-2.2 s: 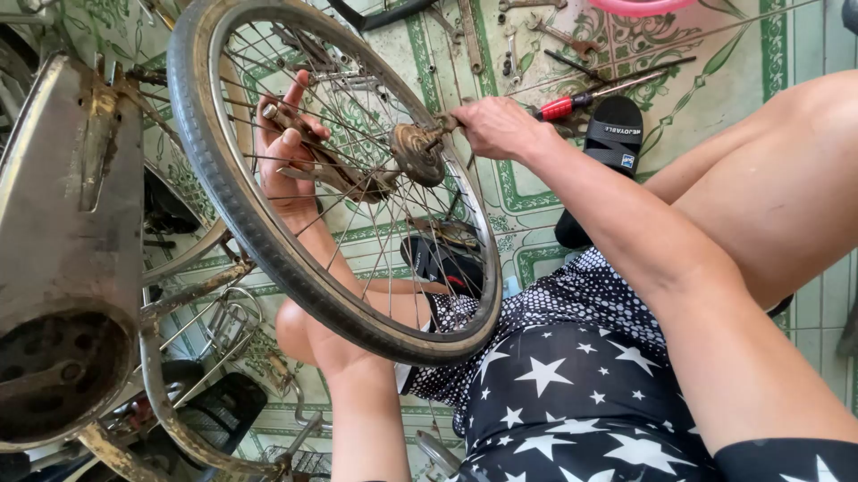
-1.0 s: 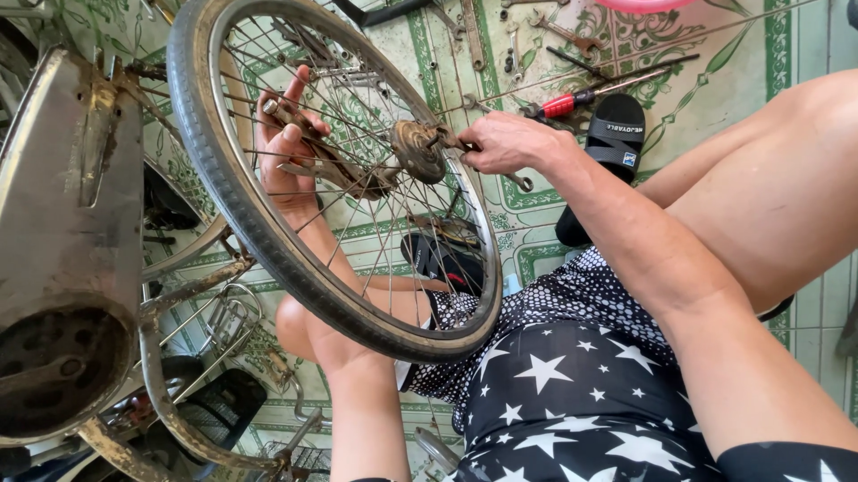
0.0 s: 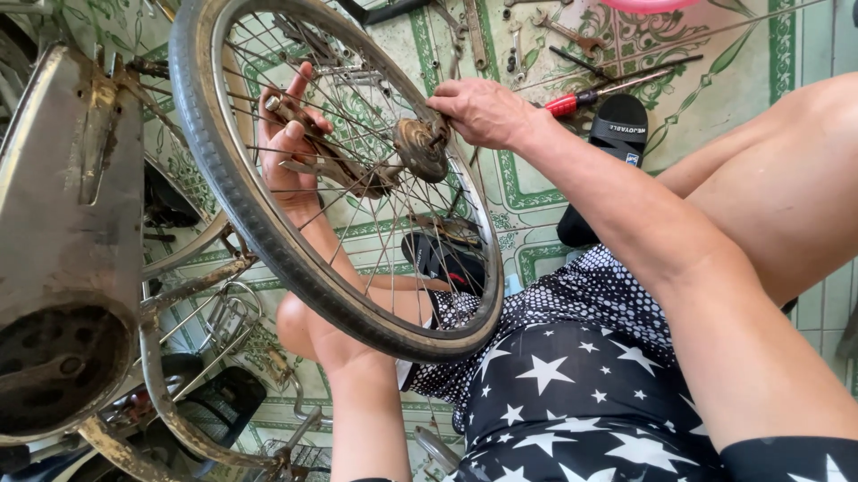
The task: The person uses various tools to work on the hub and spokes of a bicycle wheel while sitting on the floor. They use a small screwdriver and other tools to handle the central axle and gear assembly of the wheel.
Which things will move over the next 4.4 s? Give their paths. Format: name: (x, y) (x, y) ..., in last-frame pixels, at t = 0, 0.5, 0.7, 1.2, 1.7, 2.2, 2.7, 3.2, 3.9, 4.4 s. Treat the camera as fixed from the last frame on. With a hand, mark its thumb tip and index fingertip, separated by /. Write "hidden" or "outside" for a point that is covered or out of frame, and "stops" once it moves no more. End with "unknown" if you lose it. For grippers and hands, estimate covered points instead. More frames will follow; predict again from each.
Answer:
metal wrench: (446, 107) (451, 94) (471, 124) (482, 150) (500, 151) (490, 148) (480, 155) (475, 148) (444, 95) (481, 131)
right hand: (442, 120)/(430, 103) (457, 116)/(438, 98) (486, 130)/(466, 128) (468, 150)/(467, 145) (480, 150)/(474, 147) (481, 144)/(472, 146) (463, 155)/(455, 150) (464, 151)/(451, 141) (447, 122)/(430, 104) (477, 129)/(467, 123)

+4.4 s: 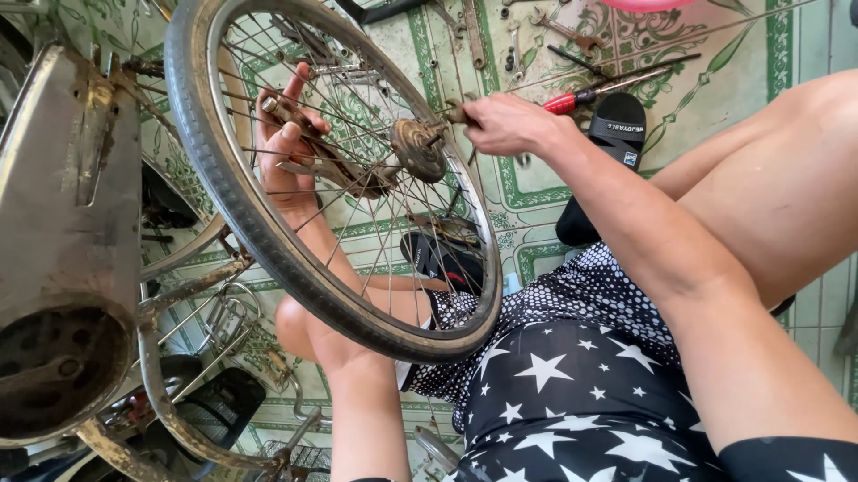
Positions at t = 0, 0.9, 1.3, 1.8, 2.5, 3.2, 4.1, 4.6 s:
metal wrench: (480, 130) (488, 180) (485, 178) (477, 166) (444, 86) (467, 101) (487, 173) (475, 158)
right hand: (475, 128)/(466, 122) (458, 164)/(470, 166) (458, 162)/(464, 164) (455, 157)/(462, 166) (446, 116)/(427, 98) (457, 111)/(450, 100) (461, 159)/(465, 157) (453, 153)/(468, 161)

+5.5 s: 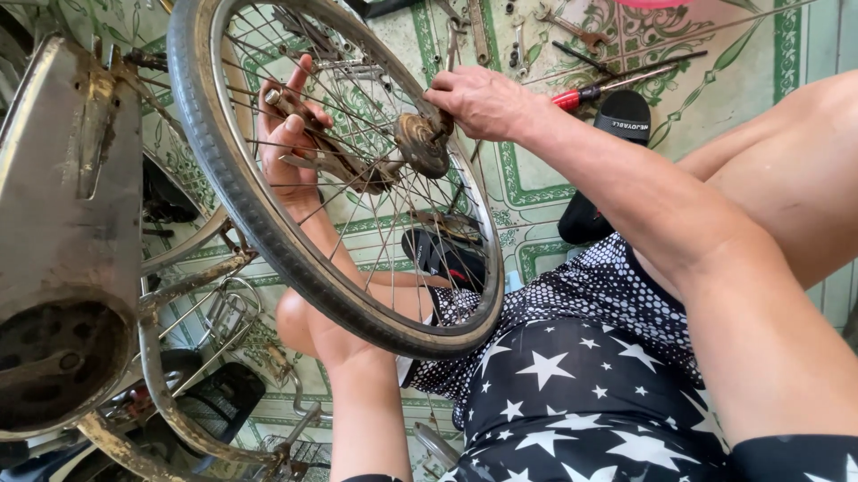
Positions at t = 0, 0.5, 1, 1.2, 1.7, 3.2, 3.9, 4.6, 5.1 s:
metal wrench: (450, 70) (466, 107) (486, 150) (486, 149) (475, 143) (463, 111) (493, 153) (462, 132) (445, 122)
right hand: (450, 111)/(428, 92) (468, 105)/(474, 106) (468, 144)/(481, 150) (465, 145)/(478, 150) (463, 142)/(474, 149) (465, 108)/(468, 111) (471, 146)/(482, 152) (463, 140)/(469, 145) (452, 122)/(444, 115)

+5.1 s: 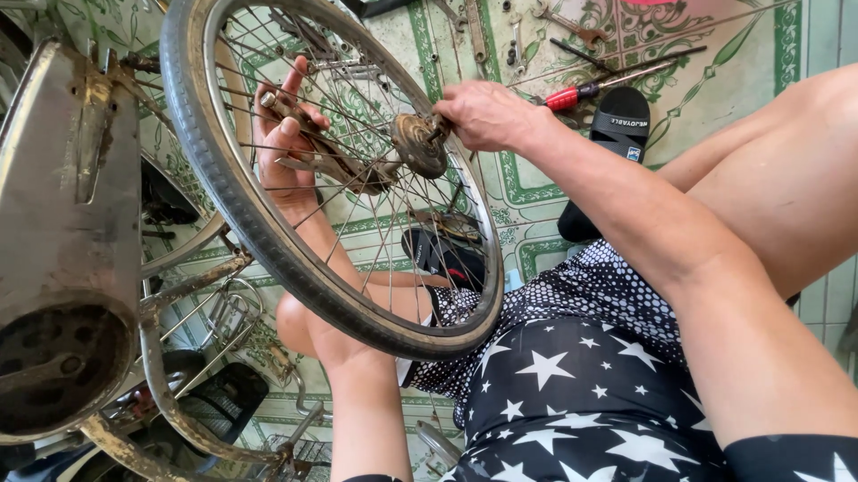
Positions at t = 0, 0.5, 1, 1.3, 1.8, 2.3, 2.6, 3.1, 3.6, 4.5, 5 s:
metal wrench: (444, 122) (456, 68) (493, 173) (493, 183) (490, 179) (488, 164) (460, 97) (446, 77) (476, 119) (489, 178) (462, 136)
right hand: (451, 122)/(443, 115) (451, 104)/(438, 91) (464, 154)/(478, 162) (460, 160)/(473, 168) (459, 156)/(463, 164) (460, 151)/(473, 159) (454, 126)/(462, 122) (448, 113)/(431, 96) (473, 125)/(483, 121) (455, 157)/(461, 162) (460, 147)/(459, 146)

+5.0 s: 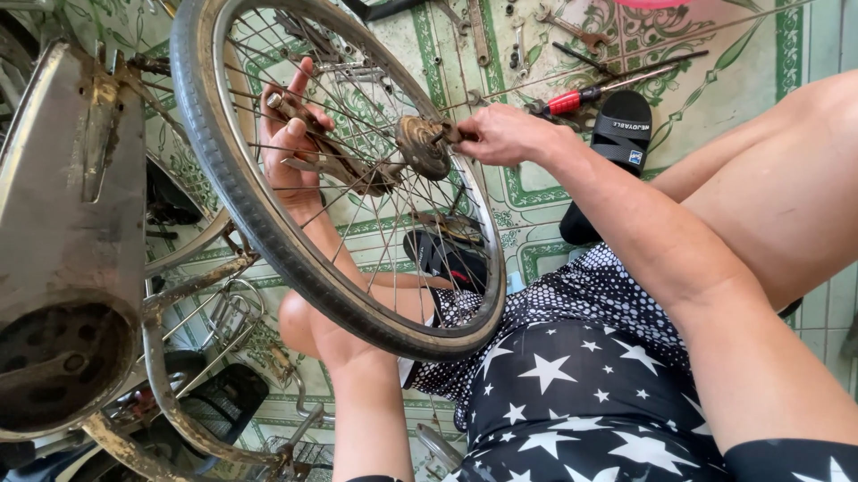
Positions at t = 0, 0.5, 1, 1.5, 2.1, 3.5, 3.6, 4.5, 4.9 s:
bicycle wheel: (345, 166) (345, 165) (345, 167) (346, 168) (343, 164) (356, 186) (358, 186) (366, 183) (366, 185)
rusty locking pliers: (324, 147) (325, 148) (325, 148) (326, 148) (323, 147) (334, 171) (337, 174) hidden hidden
metal wrench: (463, 138) (457, 90) (497, 164) (492, 168) (486, 161) (494, 165) (493, 166) (452, 120) (450, 122)
left hand: (297, 122)/(277, 81) (296, 124)/(278, 80) (297, 122)/(279, 80) (298, 121)/(280, 79) (295, 123)/(274, 78) (288, 133)/(266, 77) (298, 125)/(262, 70) (310, 122)/(293, 73) (313, 124)/(295, 72)
right hand: (461, 149)/(460, 148) (458, 118)/(439, 102) (474, 153)/(486, 158) (465, 156)/(476, 157) (457, 151)/(469, 157) (468, 153)/(482, 156) (466, 157)/(478, 156) (458, 128)/(436, 106) (460, 125)/(425, 107)

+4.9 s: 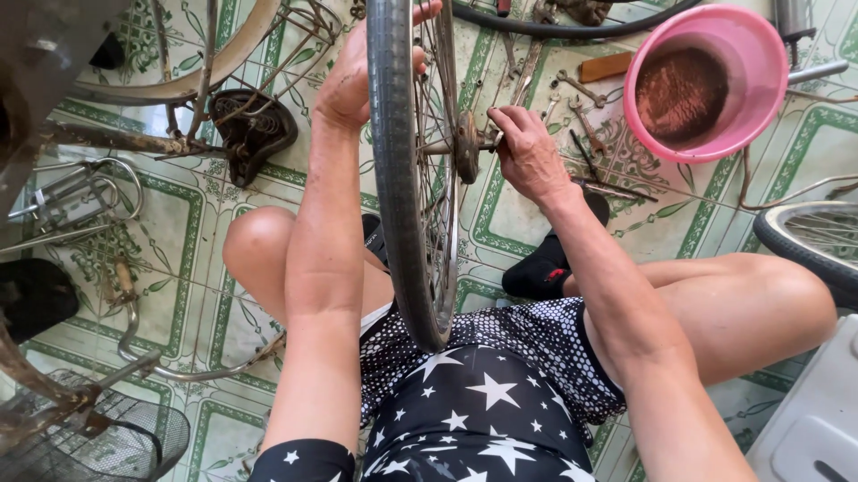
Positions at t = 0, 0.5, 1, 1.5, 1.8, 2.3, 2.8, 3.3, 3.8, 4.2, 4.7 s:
bicycle wheel: (417, 139) (414, 129) (403, 114) (402, 114) (403, 115) (403, 115) (401, 118) (405, 115) (404, 121) (409, 123) (400, 118)
metal wrench: (501, 134) (523, 182) (503, 205) (493, 202) (495, 197) (515, 126) (505, 152) (501, 208) (496, 217) (494, 160) (497, 158)
left hand: (416, 53)/outside (411, 56)/(398, 10) (403, 53)/(402, 3) (400, 49)/(400, 1) (401, 48)/outside (403, 50)/(402, 0) (400, 54)/(396, 3) (404, 55)/(402, 2) (404, 58)/(397, 2) (408, 57)/(404, 15) (396, 52)/(395, 1)
right hand: (506, 141)/(491, 109) (514, 149)/(517, 152) (490, 175)/(484, 175) (481, 173)/(478, 178) (483, 172)/(482, 177) (491, 142)/(494, 126) (509, 154)/(508, 159) (488, 176)/(489, 188) (483, 177)/(484, 186) (498, 170)/(500, 173) (499, 162)/(503, 163)

